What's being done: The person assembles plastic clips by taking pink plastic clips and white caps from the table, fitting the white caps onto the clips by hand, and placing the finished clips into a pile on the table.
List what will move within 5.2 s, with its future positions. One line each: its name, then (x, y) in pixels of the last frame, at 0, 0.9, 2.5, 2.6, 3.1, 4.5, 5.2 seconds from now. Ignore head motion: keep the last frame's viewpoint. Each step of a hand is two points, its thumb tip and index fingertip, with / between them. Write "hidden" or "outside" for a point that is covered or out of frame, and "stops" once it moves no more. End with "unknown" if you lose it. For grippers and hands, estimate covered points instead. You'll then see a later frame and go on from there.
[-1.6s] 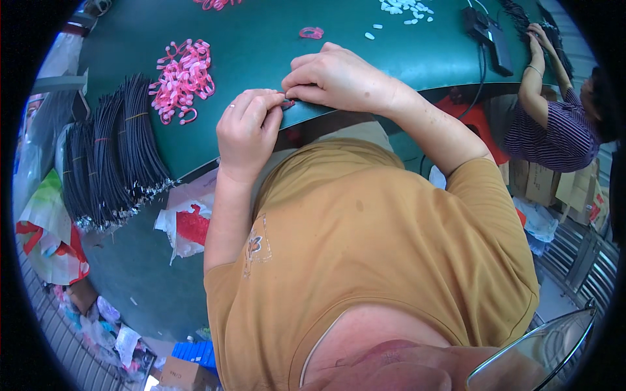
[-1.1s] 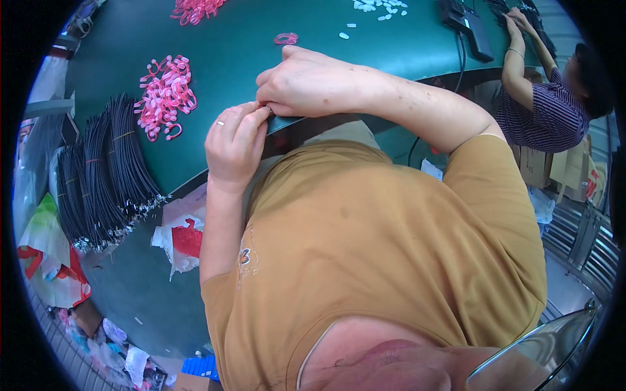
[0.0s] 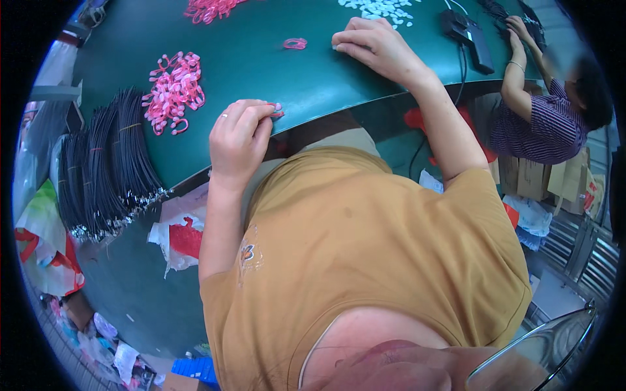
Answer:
pink plastic clip: (294, 44) (294, 44) (294, 44) (294, 44) (294, 44) (291, 103) (292, 109)
small white cap: (356, 40) (356, 40) (356, 40) (356, 40) hidden (346, 57) (337, 62)
left hand: (267, 114)/(269, 111) (266, 114)/(268, 109) (266, 116)/(264, 114) (265, 116)/(263, 114) (172, 78)/(179, 63) (281, 102)/(291, 91) (287, 109)/(290, 103)
right hand: (337, 48)/(335, 43) (286, 112)/(284, 108) (288, 117)/(284, 113) (289, 119)/(278, 112) (353, 44)/(352, 35) (348, 59)/(346, 53) (340, 63)/(345, 61)

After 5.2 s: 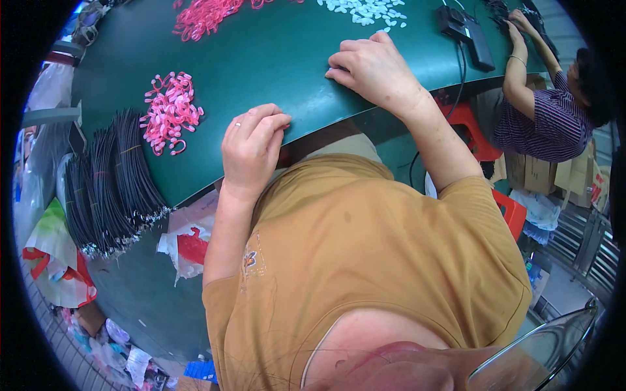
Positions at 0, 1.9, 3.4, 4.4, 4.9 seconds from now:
pink plastic clip: (286, 126) (277, 120) (280, 124) (266, 124) (268, 127)
small white cap: (327, 75) (277, 113) hidden (272, 121) (275, 122)
left hand: (281, 125)/(284, 119) (271, 122)/(269, 123) (272, 123)/(272, 123) (261, 123)/(254, 123) (264, 126)/(258, 125)
right hand: (332, 73)/(338, 69) (281, 114)/(279, 109) (284, 121)/(289, 117) (283, 119)/(280, 116) (271, 128)/(273, 121)

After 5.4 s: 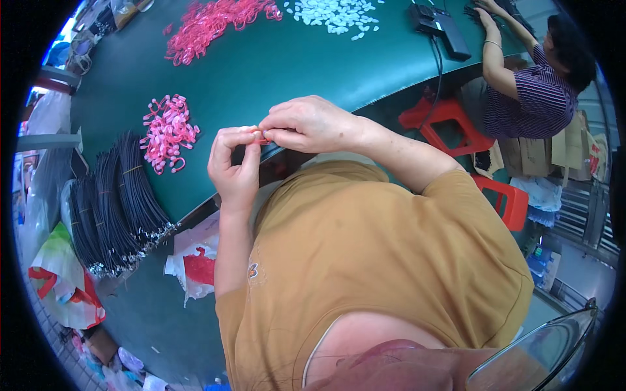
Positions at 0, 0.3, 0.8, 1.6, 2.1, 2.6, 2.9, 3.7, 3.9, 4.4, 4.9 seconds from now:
pink plastic clip: (262, 138) (267, 137) (270, 134) (272, 135) stops
small white cap: (355, 38) (355, 38) (355, 38) (355, 38) (355, 38) (302, 96) (304, 96) (308, 101) (309, 100) (308, 98) (298, 110)
right hand: (272, 137)/(265, 135) (276, 120)/(276, 116) (357, 37)/(354, 30) (310, 97)/(298, 94) (329, 81)/(319, 76) (306, 97)/(300, 88) (308, 99)/(304, 92) (316, 103)/(311, 100) (322, 96)/(315, 91) (314, 102)/(310, 96) (286, 137)/(282, 133)

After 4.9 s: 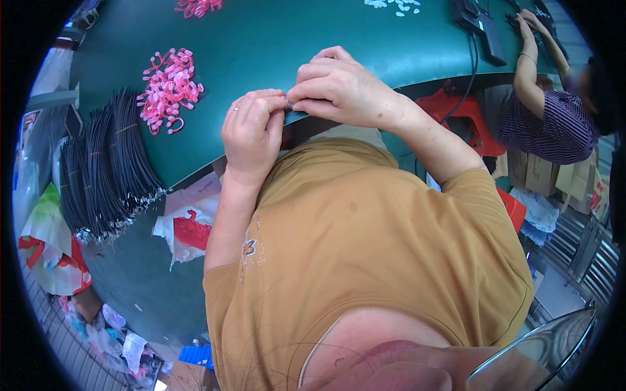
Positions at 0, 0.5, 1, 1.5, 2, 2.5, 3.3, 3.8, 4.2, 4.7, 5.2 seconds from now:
pink plastic clip: (289, 102) (286, 100) (285, 103) (285, 101) (205, 84) hidden hidden hidden hidden hidden hidden
pink plastic clip: hidden hidden hidden hidden hidden hidden outside (295, 4) (287, 16) (288, 15) (283, 27)
pink plastic clip: hidden hidden hidden hidden hidden hidden hidden hidden (292, 5) (299, 14) (298, 17)
small white cap: (317, 80) (304, 92) (291, 105) hidden hidden hidden hidden hidden hidden hidden hidden
left hand: (280, 104)/(280, 103) (280, 104)/(280, 104) (280, 105)/(278, 107) (280, 104)/(278, 106) (203, 86)/(204, 85) (167, 127)/(168, 121) (171, 133)/(173, 127) (260, 12)/outside (273, 17)/(275, 4) (277, 20)/(276, 12) (272, 29)/(274, 23)
right hand: (300, 108)/(295, 103) (299, 105)/(293, 101) (297, 108)/(299, 101) (298, 110)/(290, 104) (306, 88)/(299, 77) (297, 86)/(293, 81) outside (298, 9)/outside (296, 9)/(282, 8) (289, 32)/(286, 16) (294, 30)/(298, 16)

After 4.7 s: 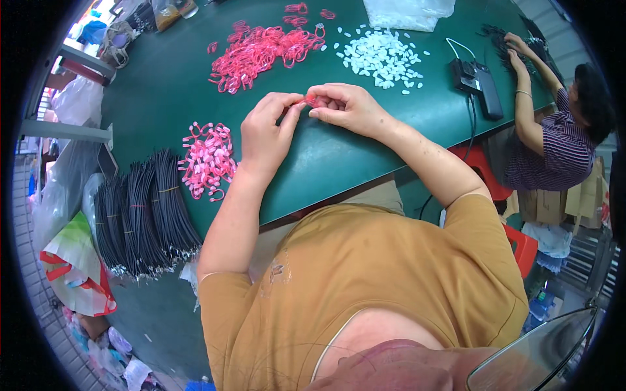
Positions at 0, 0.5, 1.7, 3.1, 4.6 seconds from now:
pink plastic clip: (309, 101) (306, 114) (305, 123) (307, 122) (317, 124)
small white cap: hidden hidden (354, 87) (311, 114) hidden
left hand: (301, 107)/(300, 100) (297, 116)/(298, 109) (303, 118)/(301, 112) (306, 116)/(303, 109) (311, 121)/(312, 119)
right hand: (311, 116)/(307, 98) (315, 113)/(317, 99) (355, 88)/(349, 84) (319, 117)/(314, 109) (323, 113)/(320, 110)

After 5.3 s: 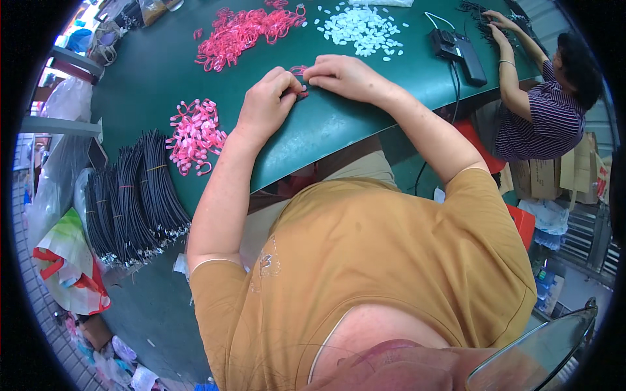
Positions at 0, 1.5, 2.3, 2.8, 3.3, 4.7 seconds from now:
small white cap: hidden (342, 44) (330, 78) (321, 81) (312, 84) hidden
right hand: (311, 85)/(304, 83) (342, 43)/(345, 41) (331, 78)/(323, 74) (337, 84)/(334, 78) (313, 86)/(309, 85) (311, 96)/(304, 90)

